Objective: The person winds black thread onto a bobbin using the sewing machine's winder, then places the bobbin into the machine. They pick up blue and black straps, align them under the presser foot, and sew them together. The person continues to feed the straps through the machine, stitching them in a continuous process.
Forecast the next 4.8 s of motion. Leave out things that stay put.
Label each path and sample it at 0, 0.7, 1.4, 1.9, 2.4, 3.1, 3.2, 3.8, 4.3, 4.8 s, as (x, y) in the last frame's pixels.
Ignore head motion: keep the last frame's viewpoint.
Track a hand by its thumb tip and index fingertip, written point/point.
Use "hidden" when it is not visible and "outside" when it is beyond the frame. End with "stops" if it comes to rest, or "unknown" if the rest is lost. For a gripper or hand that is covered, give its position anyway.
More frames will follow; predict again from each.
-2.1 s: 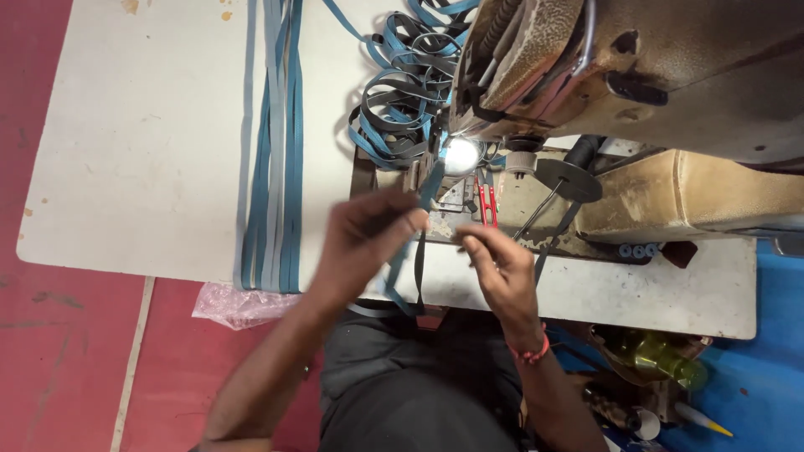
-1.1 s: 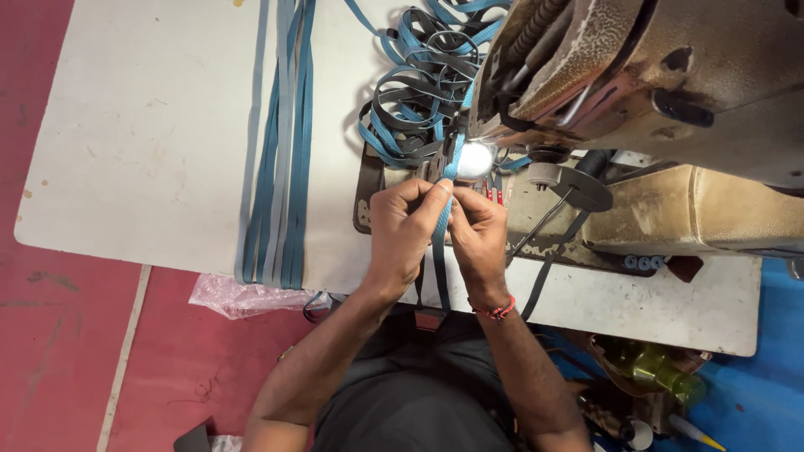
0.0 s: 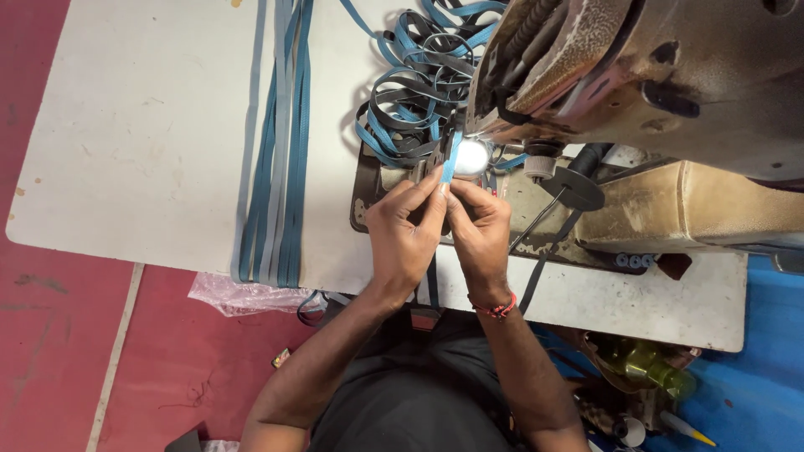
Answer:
black strap: (432, 279) (426, 279) (412, 294) stops

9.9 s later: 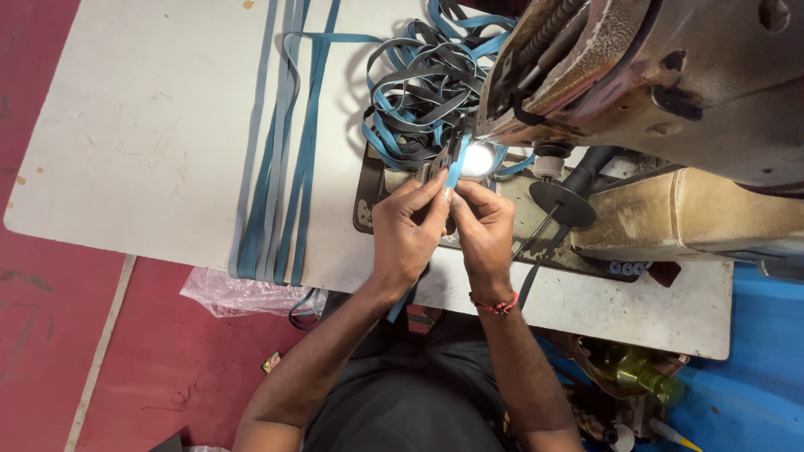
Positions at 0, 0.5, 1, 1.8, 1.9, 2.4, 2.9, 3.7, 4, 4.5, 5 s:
black strap: (415, 289) (414, 289) (413, 287) (421, 271) (424, 268) (427, 266) (429, 254) (428, 245) (413, 220) stops
bunch of blue and grey straps: (276, 176) (276, 176) (276, 176) (276, 176) (276, 176) (268, 166) (265, 160) (266, 160) (264, 166) stops
left hand: (446, 195)/(449, 169) (447, 195)/(449, 167) (447, 196)/(449, 169) (433, 201)/(437, 175) (385, 192)/(367, 176) (306, 181)/(258, 158) (302, 144)/(262, 117) (302, 142)/(263, 116) (301, 143)/(263, 117) (308, 146)/(269, 116) (311, 149)/(286, 119)
right hand: (448, 192)/(436, 184) (450, 193)/(438, 183) (450, 194)/(438, 184) (449, 193)/(437, 183) (447, 191)/(436, 185) (450, 187)/(437, 177) (449, 187)/(438, 178) (448, 197)/(442, 188) (459, 215)/(455, 210) (342, 208)/(338, 183) (324, 145)/(314, 140)

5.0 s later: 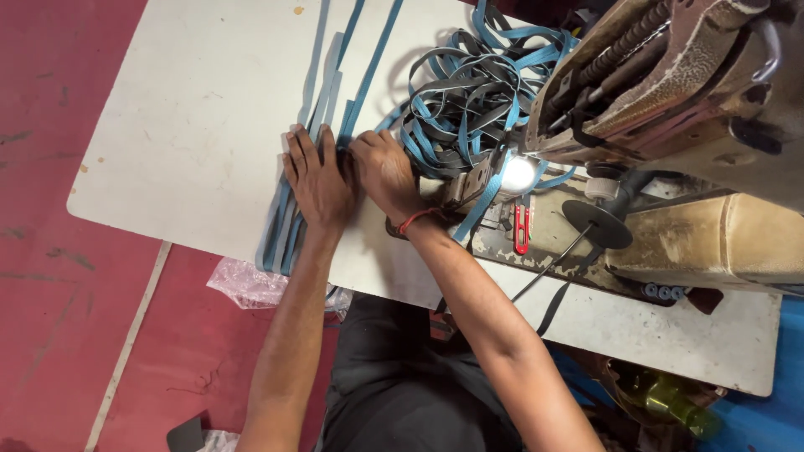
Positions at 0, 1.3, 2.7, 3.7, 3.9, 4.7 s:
bunch of blue and grey straps: (304, 176) (300, 181) (308, 164) stops
left hand: (344, 157)/(322, 126) (343, 157)/(340, 145) (338, 134)/(336, 125) (332, 131)/(330, 124) (330, 133)/(328, 134) (328, 151)/(332, 126)
right hand: (359, 154)/(349, 149) (381, 177)/(386, 174) (380, 194)/(373, 176) stops

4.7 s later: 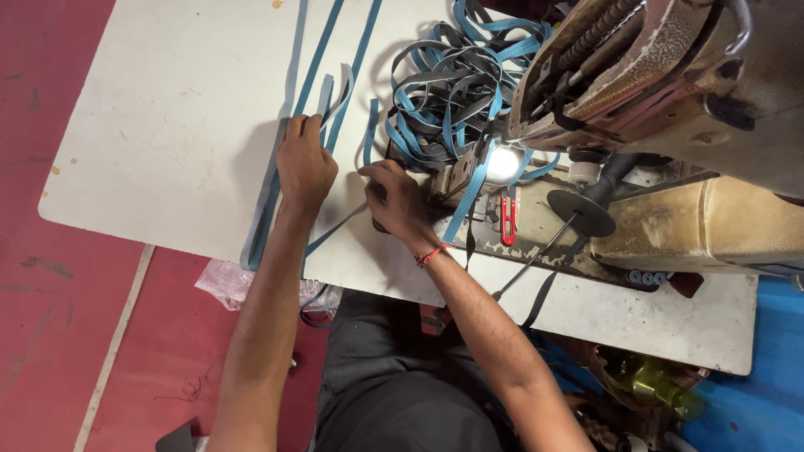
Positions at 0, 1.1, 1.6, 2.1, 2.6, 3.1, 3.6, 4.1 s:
bunch of blue and grey straps: (295, 157) (297, 157) (295, 151) (330, 147) (341, 148) (338, 147) (304, 153) (330, 124)
blue strap: (344, 103) (344, 103) (344, 103) (344, 103) (344, 103) (344, 103) (338, 142) (342, 160)
left hand: (314, 147)/(318, 122) (321, 129)/(317, 123) (314, 116)/(309, 115) (328, 118)/(339, 111) (328, 109)/(346, 106) (334, 108)/(357, 105) (299, 108)/(315, 112) (337, 116)/(333, 115)
right hand: (370, 188)/(360, 172) (369, 189)/(360, 172) (369, 186)/(361, 167) (351, 154)/(344, 138) (357, 174)/(339, 143) (352, 174)/(336, 147) (328, 201)/(326, 165) (337, 303)/(327, 264)

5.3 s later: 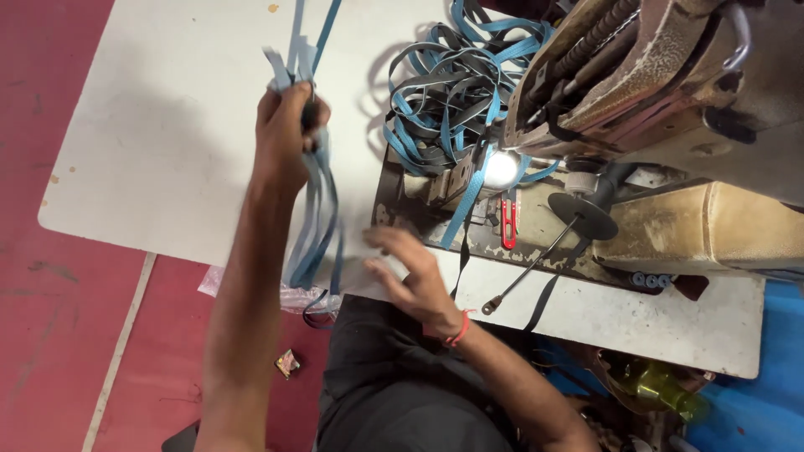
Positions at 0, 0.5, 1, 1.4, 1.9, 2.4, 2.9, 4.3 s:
bunch of blue and grey straps: (314, 163) (352, 209) (266, 171) (300, 111) (325, 257) (305, 305) (303, 123) (338, 286)
pair of long blue and grey straps: (310, 38) (310, 38) (310, 38) (310, 38) (310, 38) (345, 147) (346, 140) (356, 187)
left hand: (301, 83)/(311, 97) (380, 222)/(390, 191) (253, 77)/(271, 89) (293, 111)/(294, 100) (308, 264)/(311, 234) (289, 319)/(296, 283) (317, 117)/(321, 115) (325, 290)/(332, 258)
right hand: (367, 265)/(366, 236) (383, 215)/(371, 184) (366, 268)/(355, 231) (372, 272)/(361, 246) (380, 245)/(369, 226) (314, 239)/(321, 191) (327, 314)/(323, 261) (352, 162)/(354, 140)

